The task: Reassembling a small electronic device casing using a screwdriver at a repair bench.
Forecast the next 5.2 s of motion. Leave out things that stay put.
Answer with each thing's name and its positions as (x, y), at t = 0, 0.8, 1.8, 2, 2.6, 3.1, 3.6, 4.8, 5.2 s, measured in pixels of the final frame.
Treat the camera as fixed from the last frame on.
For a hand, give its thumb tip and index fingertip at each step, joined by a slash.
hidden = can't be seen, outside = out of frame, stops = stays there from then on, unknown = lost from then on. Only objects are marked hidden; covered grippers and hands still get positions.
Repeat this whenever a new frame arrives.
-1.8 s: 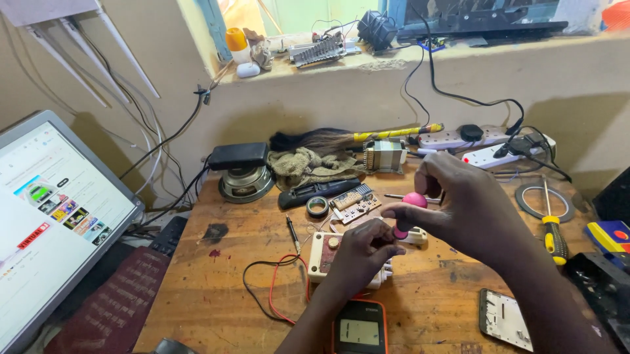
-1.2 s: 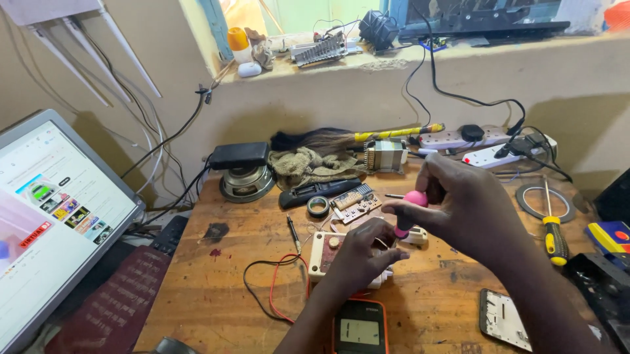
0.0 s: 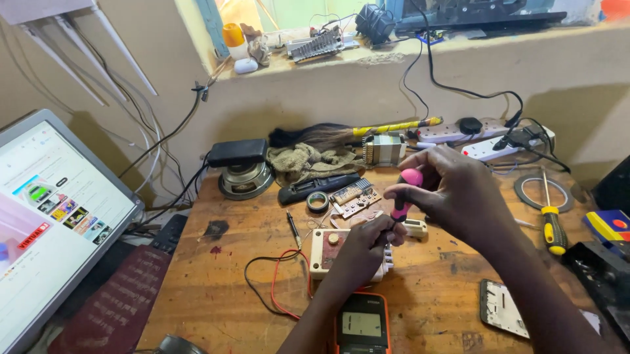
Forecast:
pink and black screwdriver: (404, 200) (403, 198) (399, 200) (398, 200) (400, 198) (400, 198) (398, 199) (355, 182) (336, 178)
left hand: (382, 237)/(400, 238) (383, 238)/(406, 219) (387, 236)/(398, 239) (384, 238)/(393, 243) (388, 234)/(396, 239) (390, 235)/(396, 238) (390, 235)/(399, 237) (387, 225)/(386, 220) (376, 219)/(373, 210)
right hand: (387, 198)/(407, 177) (396, 223)/(398, 175) (497, 300)/(493, 280) (494, 298)/(490, 282) (503, 302)/(501, 278) (517, 312)/(508, 291) (540, 308)/(521, 297) (417, 260)/(416, 251) (394, 253)/(402, 245)

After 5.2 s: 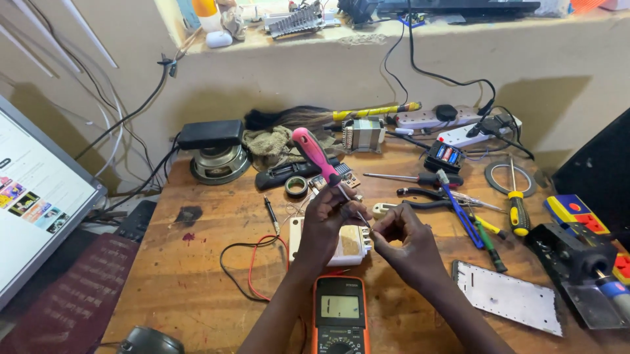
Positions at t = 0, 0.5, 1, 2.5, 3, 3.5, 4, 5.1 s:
pink and black screwdriver: (318, 159) (328, 161) (353, 175) (380, 188) (388, 188) (381, 189) stops
left hand: (358, 202)/(355, 193) (363, 206)/(361, 201) (370, 216)/(376, 209) (381, 225)/(382, 222) (383, 228)/(376, 222) (378, 226)/(368, 224) (374, 224)/(376, 223) (374, 220)/(377, 225)
right hand: (374, 236)/(382, 228) (373, 234)/(382, 231) (377, 232)/(383, 230) (394, 203)/(401, 174) (378, 190)/(398, 172) (389, 181)/(371, 172) (379, 173)/(378, 163) (383, 187)/(360, 156)

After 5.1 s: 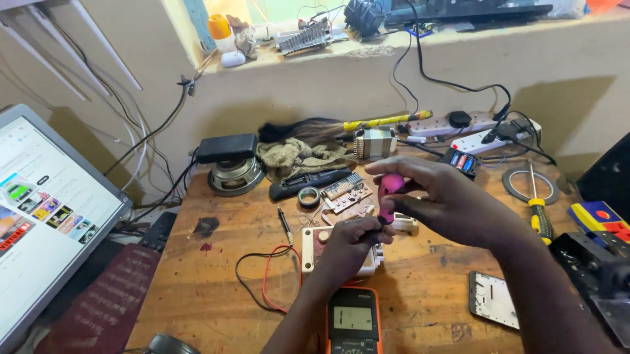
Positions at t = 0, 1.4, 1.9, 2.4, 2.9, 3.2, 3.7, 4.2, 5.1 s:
pink and black screwdriver: (389, 200) (391, 202) (397, 201) (400, 209) (400, 206) (400, 209) (399, 212) (387, 207) (391, 200)
left hand: (383, 235)/(386, 239) (389, 236)/(388, 239) (398, 244)/(381, 238) (398, 250)/(390, 233) (378, 243)/(390, 226) (396, 245)/(382, 242) (401, 247)/(385, 239) (390, 240)/(393, 241) (390, 239)/(390, 243)
right hand: (387, 203)/(364, 173) (366, 197)/(404, 179) (368, 195)/(415, 183) (373, 200)/(418, 192) (399, 214)/(400, 183) (388, 211)/(403, 190) (381, 210)/(427, 196) (396, 201)/(371, 184) (384, 206)/(384, 178)

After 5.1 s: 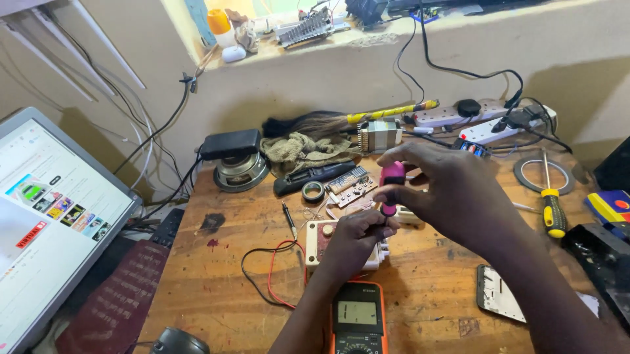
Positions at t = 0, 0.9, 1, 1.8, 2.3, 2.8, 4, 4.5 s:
pink and black screwdriver: (391, 190) (391, 191) (391, 192) (392, 188) (391, 186) (421, 185) (576, 227) (554, 232)
left hand: (392, 229)/(391, 233) (386, 218)/(391, 208) (385, 217)/(391, 208) (383, 216)/(390, 209) (382, 216)/(388, 207) (381, 216)/(388, 208) (395, 226)/(398, 219) (395, 226)/(398, 219)
right hand: (382, 196)/(382, 167) (388, 198)/(380, 167) (388, 200)/(379, 168) (386, 200)/(385, 167) (384, 197)/(379, 161) (415, 194)/(406, 150) (559, 223)/(559, 189) (541, 228)/(538, 198)

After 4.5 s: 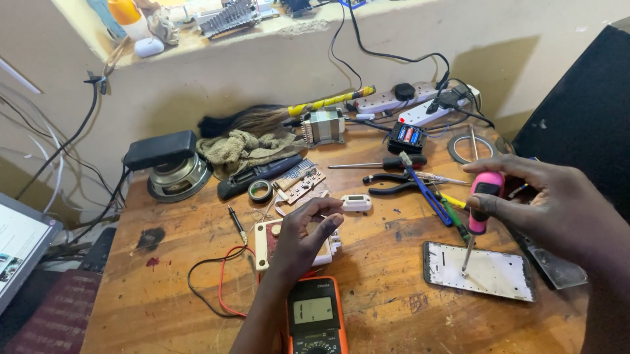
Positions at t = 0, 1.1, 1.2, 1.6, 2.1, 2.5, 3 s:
pink and black screwdriver: (482, 204) (410, 157) (392, 154) (367, 140) (328, 171) (318, 185) (327, 183)
small metal screw: (465, 274) (393, 238) (375, 235) (352, 225) (329, 214) (313, 207) (296, 199)
left hand: (339, 216)/(343, 209) (373, 250)/(368, 228) (376, 252)/(370, 228) (359, 231)/(358, 224) (293, 200)/(302, 189) (282, 204)/(291, 211) (288, 201)/(298, 197)
right hand: (471, 201)/(466, 173) (397, 166)/(385, 121) (375, 163)/(367, 119) (349, 146)/(341, 98) (315, 187)/(315, 188) (294, 212)/(291, 205) (296, 199)/(292, 196)

